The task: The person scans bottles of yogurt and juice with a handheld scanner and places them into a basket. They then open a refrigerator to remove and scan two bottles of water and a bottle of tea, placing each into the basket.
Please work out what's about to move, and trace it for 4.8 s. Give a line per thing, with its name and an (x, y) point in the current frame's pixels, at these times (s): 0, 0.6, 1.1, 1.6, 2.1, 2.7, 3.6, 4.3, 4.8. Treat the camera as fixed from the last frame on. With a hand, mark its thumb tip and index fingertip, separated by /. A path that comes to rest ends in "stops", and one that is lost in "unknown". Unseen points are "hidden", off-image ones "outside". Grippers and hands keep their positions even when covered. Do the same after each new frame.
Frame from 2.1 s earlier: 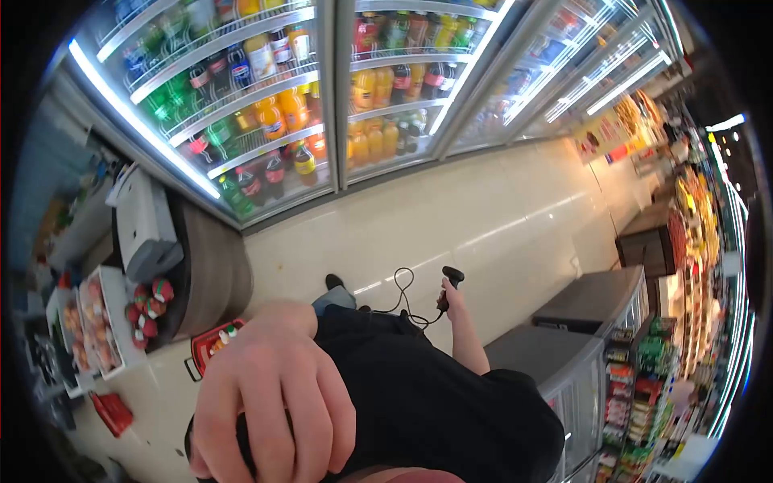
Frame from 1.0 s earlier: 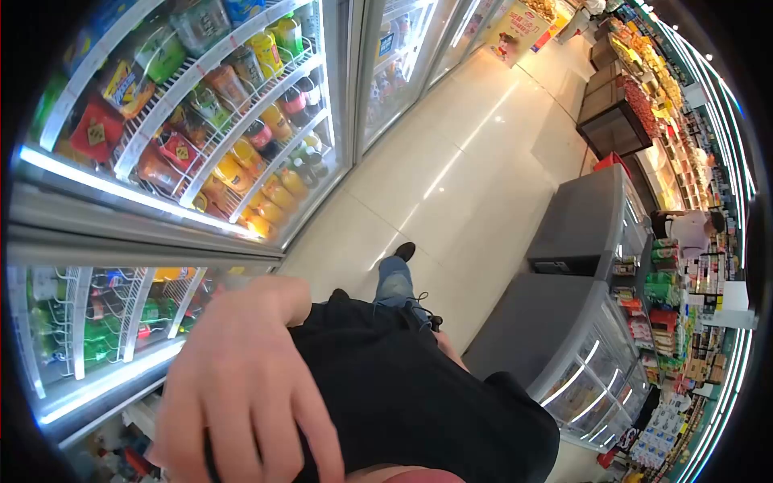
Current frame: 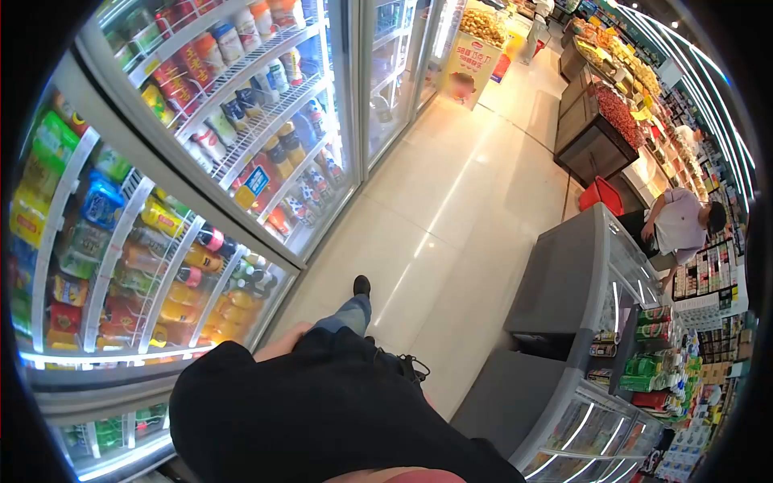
black handheld barcode scanner: hidden hidden hidden (485, 151) (408, 71) (385, 31) (378, 37) stops
left hand: (318, 333)/(316, 334) (345, 262)/(342, 262) (361, 232)/(358, 231) (400, 192)/(394, 202) (408, 154)/(402, 155) (370, 140)/(370, 145) (362, 150)/(361, 156) (376, 146)/(371, 147) (354, 149)/(351, 150)

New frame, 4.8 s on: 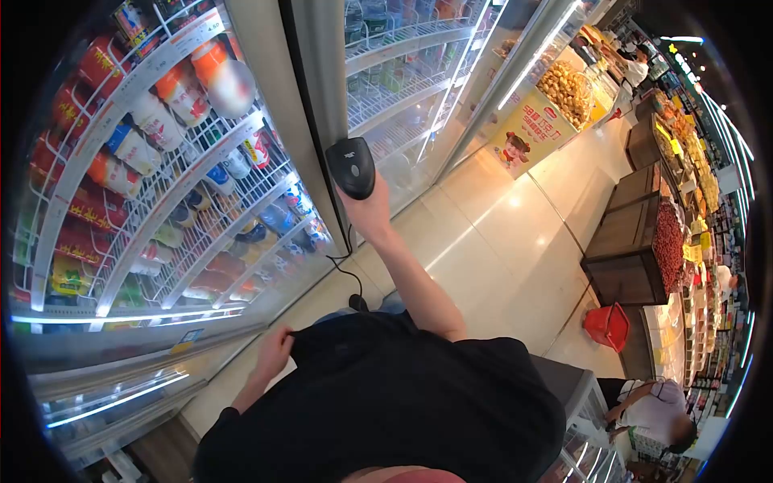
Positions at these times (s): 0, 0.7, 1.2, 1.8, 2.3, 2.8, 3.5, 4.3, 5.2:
black handheld barcode scanner: (351, 167) (348, 171) (335, 179) (332, 181) (331, 186) (333, 185) (331, 187) (326, 191) (512, 293)
glass refrigerator door: (408, 72) (408, 72) (408, 72) (405, 75) (399, 79) (407, 88) (419, 67) (421, 62) (577, 154)
left hand: (291, 338)/(290, 333) (341, 329)/(341, 318) (353, 346)/(363, 338) (340, 330)/(338, 320) (357, 313)/(368, 299) (367, 324)/(379, 312) (353, 325)/(358, 311) (330, 306)/(329, 297) (467, 290)/(464, 266)
right hand: (339, 180)/(348, 163) (333, 184)/(343, 166) (330, 194)/(335, 168) (330, 196)/(333, 169) (330, 200)/(333, 173) (328, 203)/(329, 177) (327, 207)/(328, 184) (326, 208)/(326, 183) (504, 309)/(506, 281)

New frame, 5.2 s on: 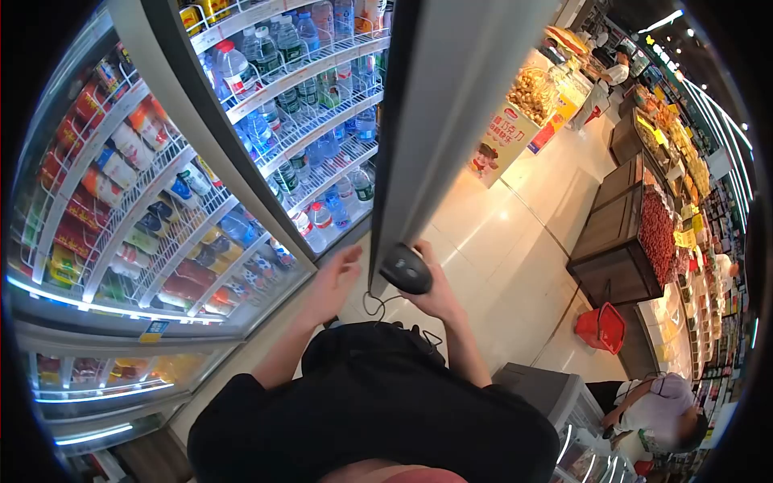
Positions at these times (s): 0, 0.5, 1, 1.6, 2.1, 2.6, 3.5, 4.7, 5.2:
black handheld barcode scanner: (406, 270) (527, 284) (517, 261) (533, 234) (528, 248) (458, 233) (457, 214) (453, 207) (450, 175)
glass refrigerator door: (453, 115) (556, 127) (532, 122) (504, 98) (507, 102) (510, 112) stops
clear water bottle with red and white label: hidden hidden hidden hidden hidden hidden (353, 75) (365, 90) (383, 99)
left hand: (358, 270)/(357, 248) (457, 312)/(457, 304) (448, 325)/(455, 320) (447, 259)/(454, 259) (445, 218)/(446, 217) (380, 95)/(368, 85) (360, 50)/(338, 44) (366, 81)/(361, 71) (377, 99)/(376, 88)
right hand: (398, 288)/(398, 258) (504, 287)/(528, 256) (502, 255)/(522, 237) (519, 233)/(530, 241) (511, 249)/(521, 254) (449, 239)/(457, 237) (452, 218)/(457, 220) (447, 213)/(453, 212) (438, 180)/(439, 178)

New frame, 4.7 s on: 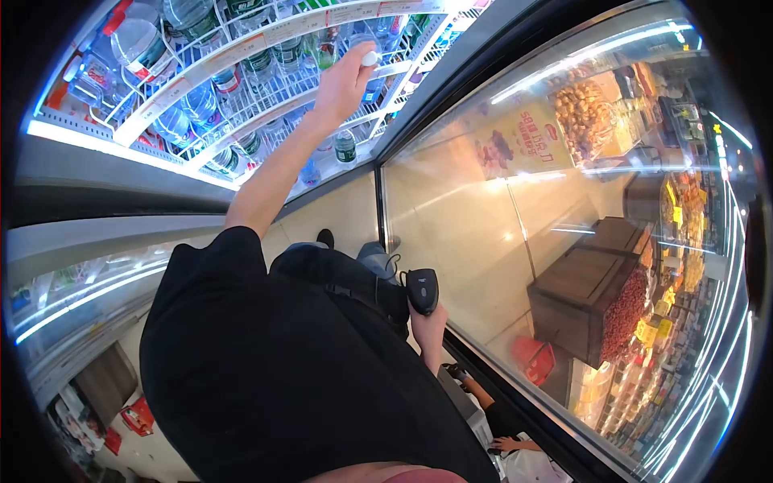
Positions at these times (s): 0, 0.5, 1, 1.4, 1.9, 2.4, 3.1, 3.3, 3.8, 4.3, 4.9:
black handheld barcode scanner: (422, 291) (436, 258) (457, 243) (477, 261) (477, 267) (471, 268) (479, 270) (480, 273) (478, 275) (475, 269) (468, 265)
clear water bottle with red and white label: (366, 80) (374, 154) (406, 212) (409, 221) (407, 232) (406, 232) (431, 245) (431, 248) (422, 251) (417, 247) (407, 239)
blue-tinted water bottle with white cap: hidden hidden hidden hidden hidden hidden (402, 37) (402, 37) (414, 24) (414, 26) (426, 32)
left hand: (374, 66)/(371, 45) (363, 151)/(371, 122) (377, 196)/(386, 152) (358, 206)/(366, 169) (355, 215)/(359, 191) (363, 218)/(358, 203) (374, 113)/(366, 90) (396, 43)/(375, 17) (406, 31)/(376, 10) (401, 43)/(380, 14) (408, 48)/(399, 19)
right hand: (410, 299)/(419, 294) (417, 261)/(421, 252) (453, 246)/(442, 220) (461, 259)/(462, 234) (456, 267)/(461, 240) (454, 268)/(456, 243) (475, 275)/(465, 245) (476, 278)/(466, 248) (470, 279)/(462, 252) (466, 274)/(457, 249) (458, 267)/(452, 245)

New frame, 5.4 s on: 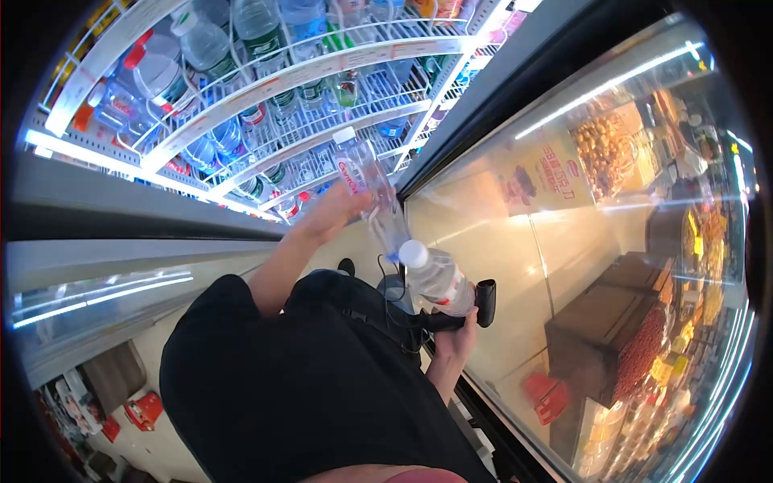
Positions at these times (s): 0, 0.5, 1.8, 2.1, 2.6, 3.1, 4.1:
black handheld barcode scanner: (482, 304) (449, 306) (436, 456) (339, 435) (204, 279) (139, 335) (96, 371)
glass refrigerator door: (582, 248) (582, 248) (506, 327) (325, 357) (179, 267) (117, 340) hidden
clear water bottle with red and white label: (438, 280) (426, 263) (283, 433) (225, 439) (142, 405) (116, 396) (105, 391)
blue-tinted water bottle with white cap: (373, 197) (300, 287) (237, 480) (192, 477) (124, 433) (107, 421) (100, 414)
left hand: (373, 196)/(385, 173) (327, 276)/(376, 240) (233, 420)/(272, 413) (186, 432)/(206, 425) (133, 414)/(137, 397) (118, 415)/(116, 392) (110, 409)/(113, 395)
right hand: (476, 309)/(470, 285) (447, 308)/(426, 286) (423, 452)/(430, 435) (321, 433)/(327, 409) (189, 273)/(199, 259) (142, 342)/(142, 336) (104, 381)/(102, 378)

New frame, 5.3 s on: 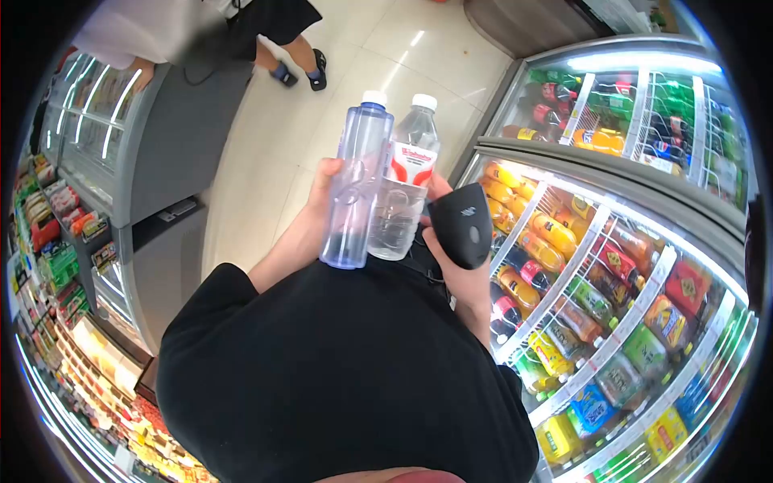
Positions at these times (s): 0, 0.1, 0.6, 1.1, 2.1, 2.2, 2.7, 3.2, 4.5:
black handheld barcode scanner: (461, 225) (482, 211) (524, 90) (567, 82) outside outside outside hidden hidden
clear water bottle with red and white label: (405, 181) (396, 159) (482, 77) (525, 58) outside outside outside outside hidden
blue-tinted water bottle with white cap: (358, 184) (346, 162) (440, 81) (493, 51) outside outside outside outside hidden
left hand: (336, 158)/(393, 152) (321, 135)/(397, 125) (428, 59)/(449, 66) (491, 27)/(496, 47) outside outside outside unknown
right hand: (427, 232)/(438, 191) (442, 219)/(448, 175) (502, 99)/(499, 91) (552, 84)/(552, 71) outside outside outside outside unknown

